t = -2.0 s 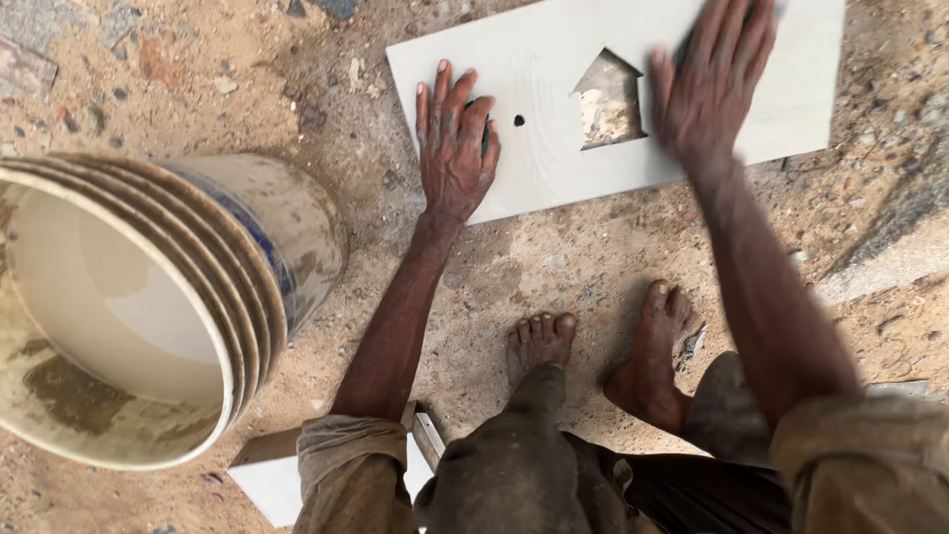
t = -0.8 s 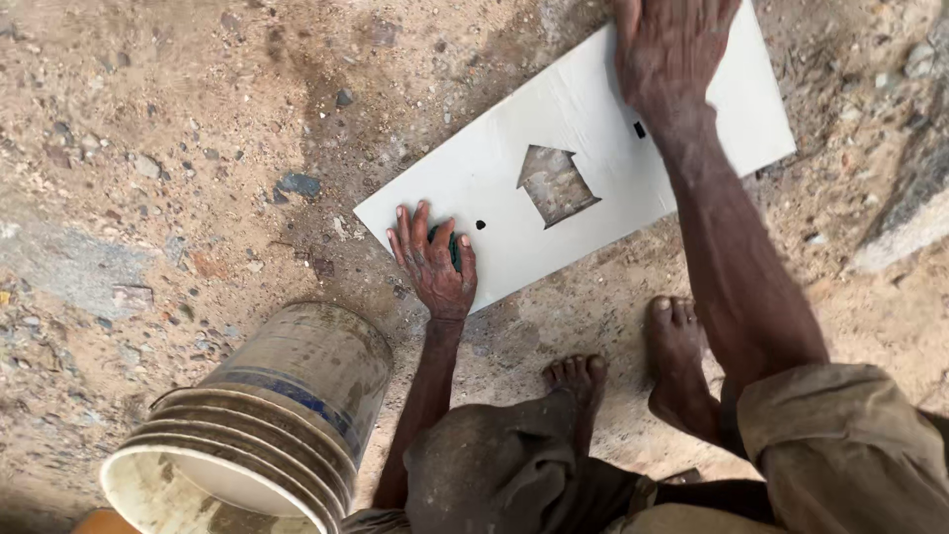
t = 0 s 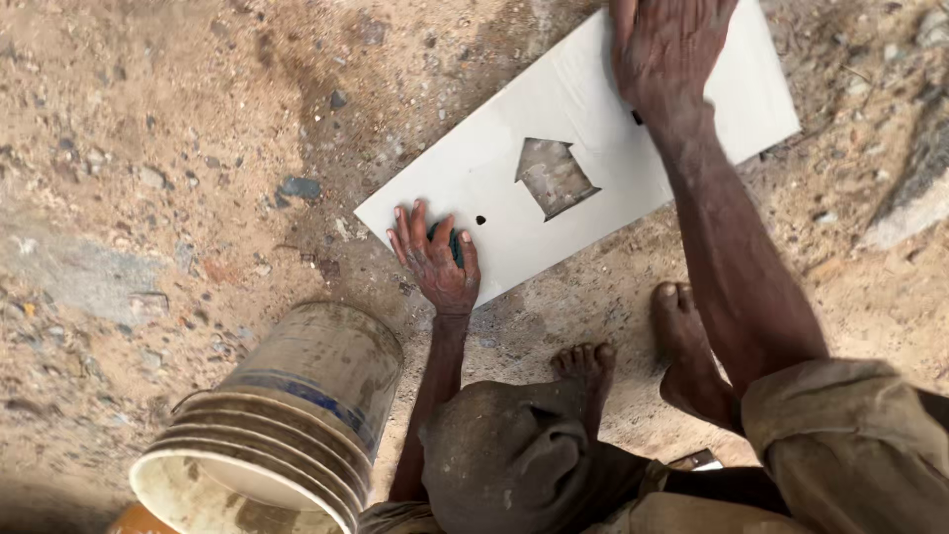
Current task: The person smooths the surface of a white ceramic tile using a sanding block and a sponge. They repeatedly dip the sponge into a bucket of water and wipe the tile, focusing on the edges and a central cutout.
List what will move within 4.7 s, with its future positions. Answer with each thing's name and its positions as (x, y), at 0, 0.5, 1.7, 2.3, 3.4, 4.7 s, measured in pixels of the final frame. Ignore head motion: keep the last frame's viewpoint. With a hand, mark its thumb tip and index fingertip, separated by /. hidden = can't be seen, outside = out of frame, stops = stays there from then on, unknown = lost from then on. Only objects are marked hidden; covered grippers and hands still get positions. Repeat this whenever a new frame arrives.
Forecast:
dark grey sandpaper piece: hidden (739, 115) (543, 61) hidden hidden (486, 187)
small green sponge: (448, 243) (447, 242) (466, 233) (497, 287) (516, 278) (478, 287)
left hand: (462, 231)/(451, 218) (460, 232)/(448, 218) (468, 213)/(463, 196) (508, 275)/(473, 257) (523, 274)/(482, 255) (485, 286)/(469, 260)
right hand: (652, 58)/(719, 14) (687, 92)/(768, 43) (497, 106)/(512, 23) (486, 100)/(500, 13) outside (485, 232)/(472, 171)

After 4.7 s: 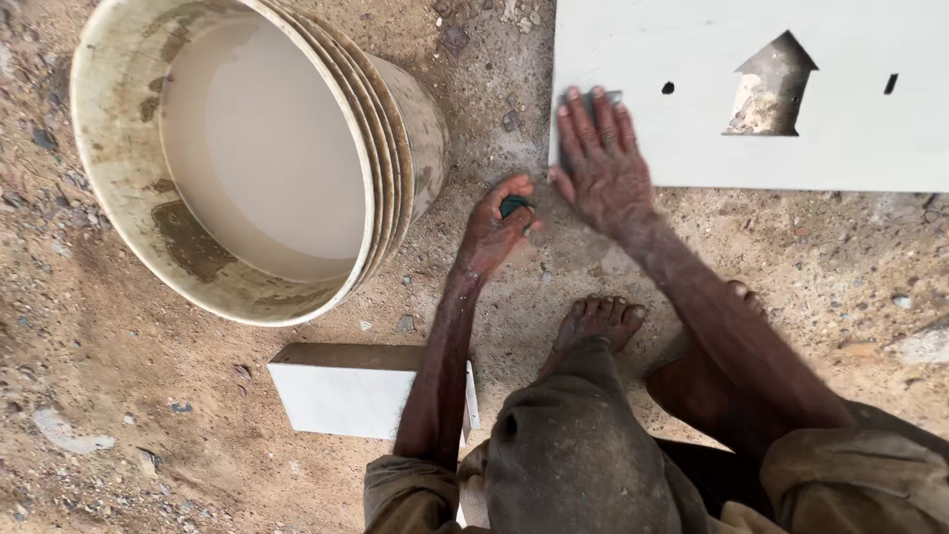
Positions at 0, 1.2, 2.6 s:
dark grey sandpaper piece: (596, 116) hidden (788, 156)
small green sponge: (513, 206) (587, 112) (593, 121)
left hand: (524, 207)/(522, 177) (602, 101)/(613, 80) (610, 105)/(624, 83)
right hand: (561, 158)/(596, 92) (775, 152)/(869, 114) (725, 203)/(761, 118)

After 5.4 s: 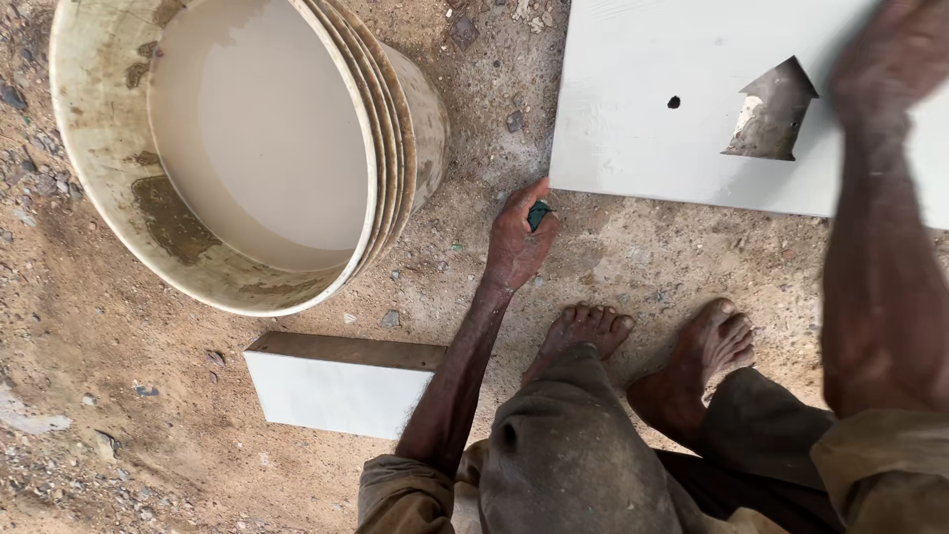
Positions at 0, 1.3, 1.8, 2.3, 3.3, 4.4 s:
dark grey sandpaper piece: hidden (925, 209) (893, 207) (716, 177) (711, 129) (705, 137)
small green sponge: (538, 215) (597, 143) (595, 137) (674, 151) hidden hidden
left hand: (553, 218)/(543, 178) (608, 127)/(620, 102) (603, 127)/(616, 109) (689, 148)/(692, 113) (608, 134)/(620, 112) (611, 135)/(623, 115)

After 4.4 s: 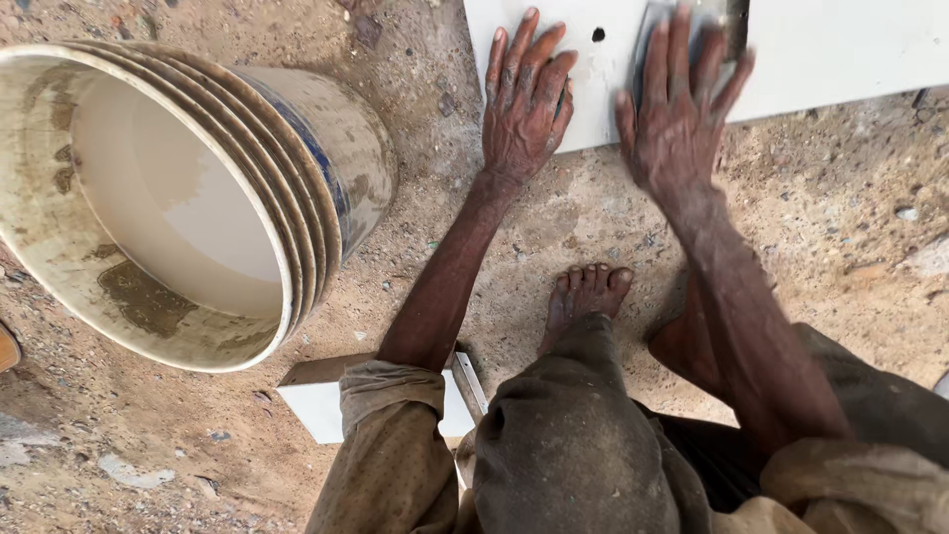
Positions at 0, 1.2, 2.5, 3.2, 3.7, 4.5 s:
dark grey sandpaper piece: (670, 52) (665, 14) (660, 10) outside outside (743, 75)
left hand: (569, 82)/(572, 58) (562, 90)/(566, 62) (565, 89)/(568, 62) (586, 72)/(589, 46) stops
right hand: (625, 107)/(671, 46) (624, 27)/outside (632, 57)/outside (767, 28)/(757, 3) outside (732, 119)/(725, 51)

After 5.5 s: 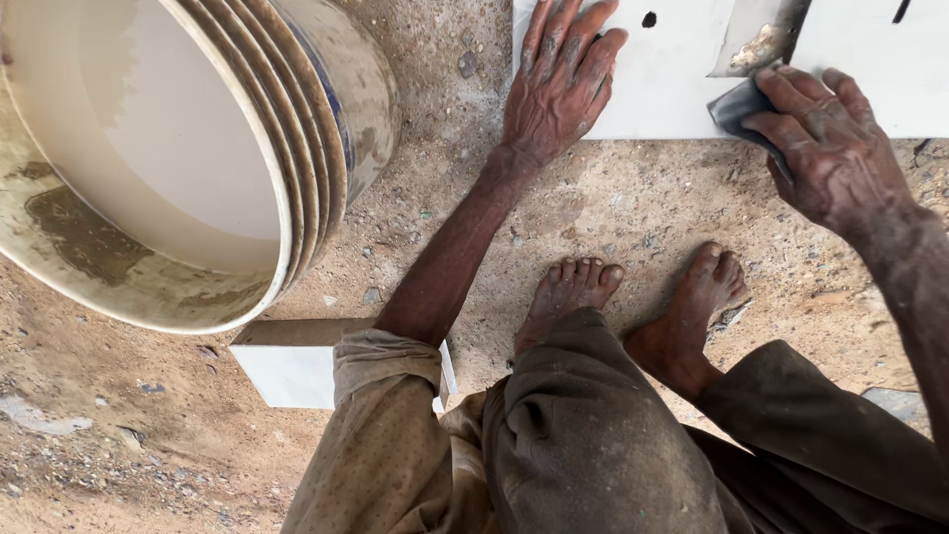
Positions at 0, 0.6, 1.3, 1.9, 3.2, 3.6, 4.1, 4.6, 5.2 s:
dark grey sandpaper piece: (746, 108) (697, 108) (745, 110) (790, 21) (797, 73) (801, 83) (803, 72) outside outside
right hand: (742, 137)/(724, 116) (733, 130)/(728, 120) (755, 131)/(748, 107) (737, 117)/(768, 34) (743, 128)/(759, 52) (748, 132)/(763, 59) (776, 135)/(776, 66) (838, 103)/(800, 38) (825, 100)/(799, 27)

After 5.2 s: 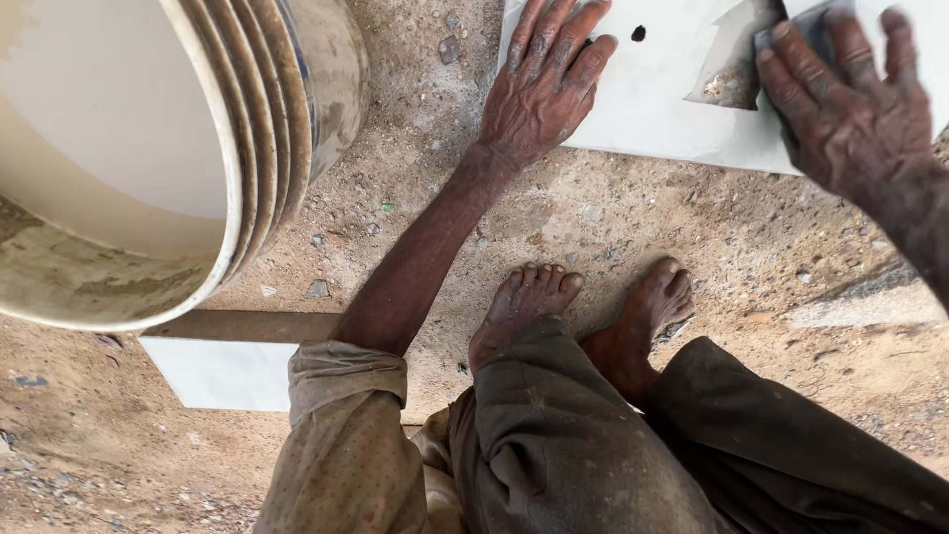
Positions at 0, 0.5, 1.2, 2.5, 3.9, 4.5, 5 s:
dark grey sandpaper piece: (808, 42) (802, 46) (806, 38) (789, 20) (793, 44) (790, 49) (845, 33)
left hand: (588, 65)/(605, 39) (582, 69)/(598, 45) (584, 69)/(597, 48) (578, 79)/(593, 55) (581, 83)/(595, 59) (580, 79)/(597, 54) (587, 72)/(604, 46)
right hand: (773, 136)/(759, 65) (760, 130)/(766, 67) (782, 122)/(759, 61) (784, 119)/(740, 61) (789, 121)/(758, 67) (785, 128)/(756, 79) (844, 52)/(833, 11)

